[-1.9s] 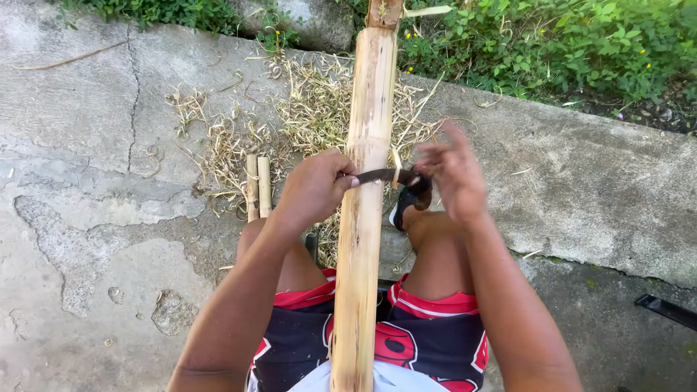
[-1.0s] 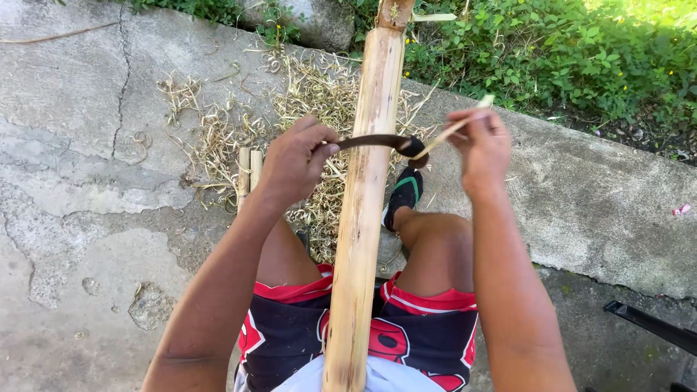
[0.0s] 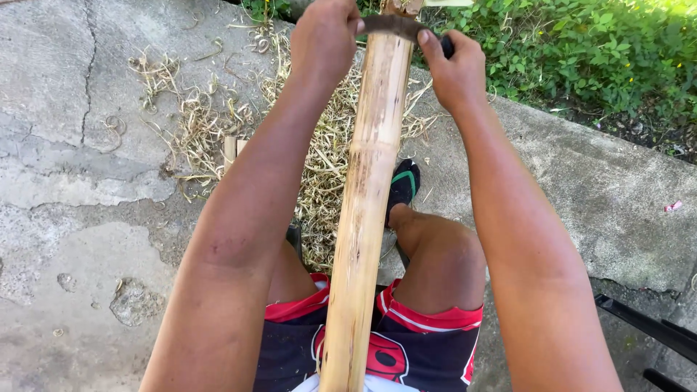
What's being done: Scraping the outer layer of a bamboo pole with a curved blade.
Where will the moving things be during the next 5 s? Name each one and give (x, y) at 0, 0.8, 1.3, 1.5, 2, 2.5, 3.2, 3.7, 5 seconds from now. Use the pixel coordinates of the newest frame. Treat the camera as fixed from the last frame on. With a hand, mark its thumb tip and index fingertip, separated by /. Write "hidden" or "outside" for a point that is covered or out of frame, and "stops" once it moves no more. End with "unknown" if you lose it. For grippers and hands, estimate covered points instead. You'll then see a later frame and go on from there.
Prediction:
curved blade with black handle: (399, 25) (398, 20) (401, 23) (397, 27) (390, 89) (386, 138) (379, 214) (374, 294) (382, 99)
left hand: (359, 22)/(352, 25) (356, 16)/(350, 22) (365, 11)/(358, 9) (365, 28)/(355, 27) (353, 86)/(340, 90) (340, 134)/(334, 142) (327, 215)/(323, 217) (324, 295)/(318, 293) (343, 99)/(336, 105)
right hand: (422, 38)/(435, 67) (417, 32)/(434, 62) (423, 33)/(435, 67) (420, 42)/(436, 74) (409, 98)/(433, 121) (402, 152)/(427, 169) (397, 225)/(427, 235) (389, 306)/(419, 312) (403, 107)/(426, 129)

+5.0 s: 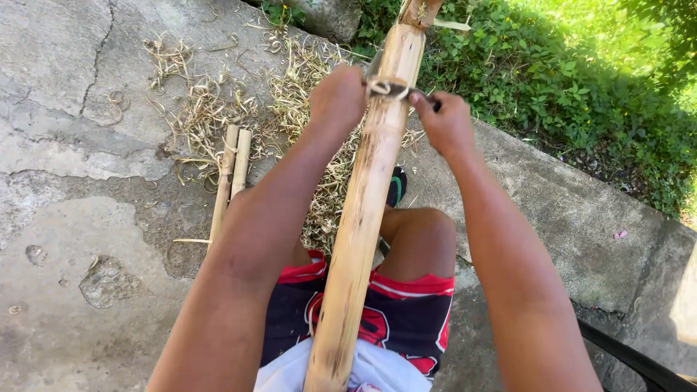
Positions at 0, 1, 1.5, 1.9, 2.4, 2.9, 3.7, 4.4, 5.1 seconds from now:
curved blade with black handle: (396, 91) (395, 96) (382, 172) (368, 291) (451, 260) (495, 275) (487, 281) (476, 275) (450, 257)
thick bamboo pole: (366, 201) (366, 201) (366, 201) (366, 201) (366, 201) (374, 211) (375, 220) (372, 223) (373, 228)
left hand: (366, 87)/(359, 92) (356, 82)/(352, 89) (345, 165)/(343, 169) (328, 287)/(327, 292) (324, 291)/(310, 265) (396, 263)/(409, 265) (418, 270)/(368, 226) (400, 268)/(385, 235) (389, 266)/(386, 242)
right hand: (412, 99)/(426, 121) (406, 104)/(419, 120) (395, 180)/(407, 189) (390, 297)/(391, 292) (468, 282)/(444, 287) (499, 297)/(476, 296) (490, 304)/(467, 302) (480, 300)/(458, 298) (450, 284)/(436, 287)

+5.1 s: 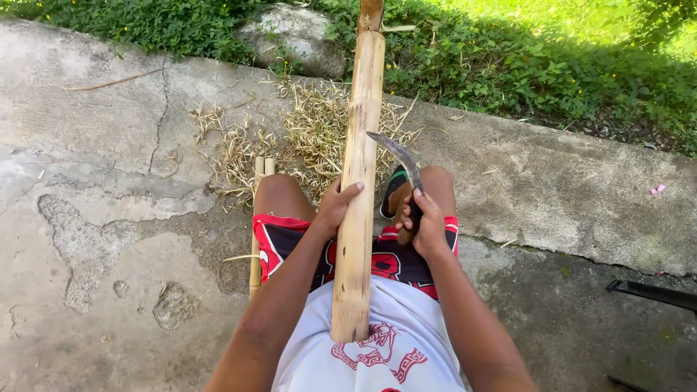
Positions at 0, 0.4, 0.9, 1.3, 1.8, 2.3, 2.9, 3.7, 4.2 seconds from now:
curved blade with black handle: (411, 169) (396, 142) (383, 88) (381, 67) (383, 62) (384, 64) (386, 76) (389, 93) (392, 103)
left hand: (360, 185)/(360, 175) (373, 157)/(347, 121) (367, 70)/(362, 64) (368, 50)/(354, 56) (371, 44)/(354, 52) (374, 45)/(356, 52) (381, 56)/(360, 63) (382, 75)/(362, 74) (386, 84)/(367, 76)
right hand: (418, 192)/(410, 200) (410, 159)/(403, 173) (392, 96)/(394, 114) (391, 69)/(393, 89) (389, 65)/(390, 85) (390, 68)/(390, 89) (391, 81)/(388, 99) (396, 96)/(393, 115) (397, 108)/(396, 127)

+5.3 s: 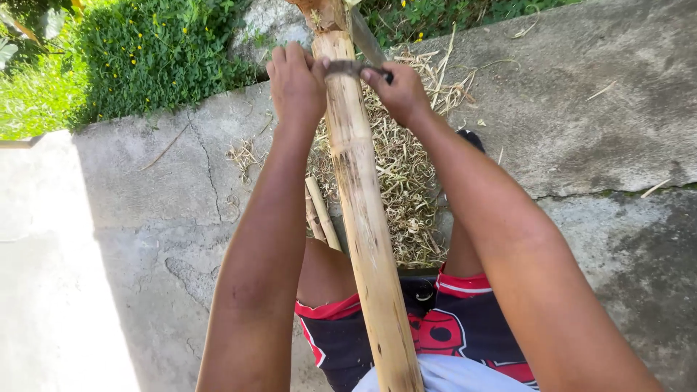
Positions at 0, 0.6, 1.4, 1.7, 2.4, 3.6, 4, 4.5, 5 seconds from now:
curved blade with black handle: (350, 69) (345, 41) (353, 57) (353, 65) (360, 98) (337, 39) (334, 13) (336, 25) (339, 21)
left hand: (326, 58)/(307, 64) (320, 30)/(302, 38) (329, 44)/(311, 55) (330, 53)/(310, 61) (332, 85)/(312, 94) (312, 34)/(297, 44) (303, 6)/(289, 10) (308, 12)/(298, 17) (311, 10)/(298, 16)
right hand: (362, 75)/(379, 93) (356, 46)/(366, 61) (365, 65)/(373, 78) (365, 73)/(376, 88) (369, 106)/(383, 120) (351, 36)/(371, 64) outside/(369, 12) (375, 8)/(374, 31) (367, 6)/(373, 23)

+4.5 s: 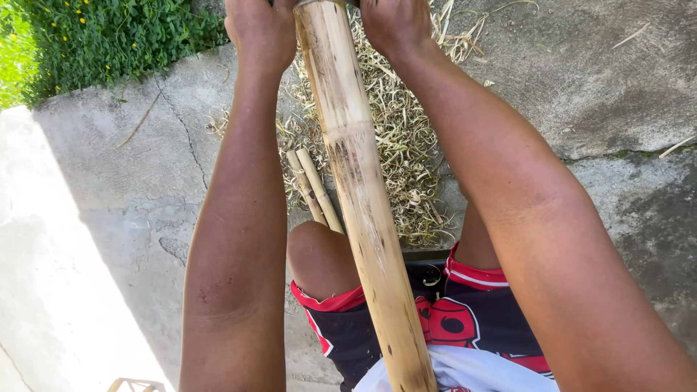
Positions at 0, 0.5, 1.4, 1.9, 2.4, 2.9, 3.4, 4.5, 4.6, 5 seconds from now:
curved blade with black handle: (325, 1) outside (338, 34) (339, 44) (342, 51) (347, 63) (351, 94) (384, 241) (377, 209) (334, 70)
left hand: outside outside (304, 31)/(284, 43) (307, 42)/(288, 54) (309, 49)/(291, 62) (311, 63)/(292, 74) (322, 94)/(302, 104) (357, 250)/(343, 255) (350, 218)/(334, 219) (311, 74)/(293, 86)
right hand: outside/(370, 5) outside (364, 11)/(373, 46) (367, 22)/(377, 57) (369, 29)/(376, 61) (373, 42)/(380, 70) (375, 75)/(390, 95) (405, 236)/(428, 235) (393, 200)/(423, 201) (356, 64)/(392, 82)

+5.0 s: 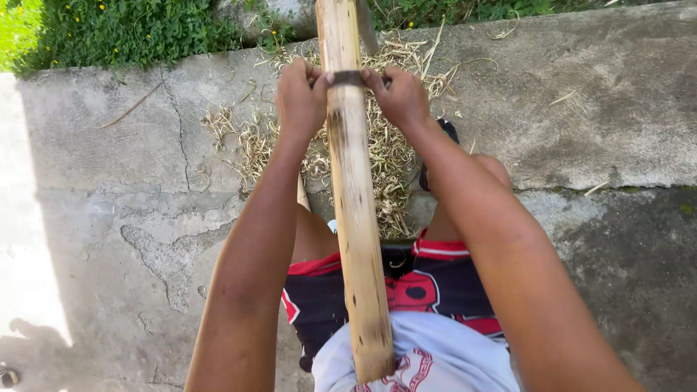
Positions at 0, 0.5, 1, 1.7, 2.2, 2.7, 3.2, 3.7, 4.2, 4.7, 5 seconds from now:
curved blade with black handle: (348, 77) (350, 20) (350, 51) (350, 89) (348, 114) (354, 171) (346, 150) (335, 40) (335, 3) (334, 6) (335, 23)
left hand: (331, 76)/(315, 82) (330, 10)/(321, 16) (332, 46)/(317, 49) (332, 87)/(316, 93) (329, 114)/(313, 119) (336, 172)/(322, 176) (326, 153)/(313, 160) (317, 43)/(305, 51) (317, 1)/(312, 6) (317, 5)/(307, 8) (316, 19)/(305, 26)
right hand: (366, 76)/(388, 98) (366, 14)/(381, 33) (365, 52)/(388, 72) (360, 89)/(390, 104) (358, 116)/(390, 128) (367, 170)/(397, 176) (356, 149)/(391, 154) (344, 35)/(383, 53) outside/(373, 1) (343, 1)/(379, 22) (347, 20)/(382, 40)

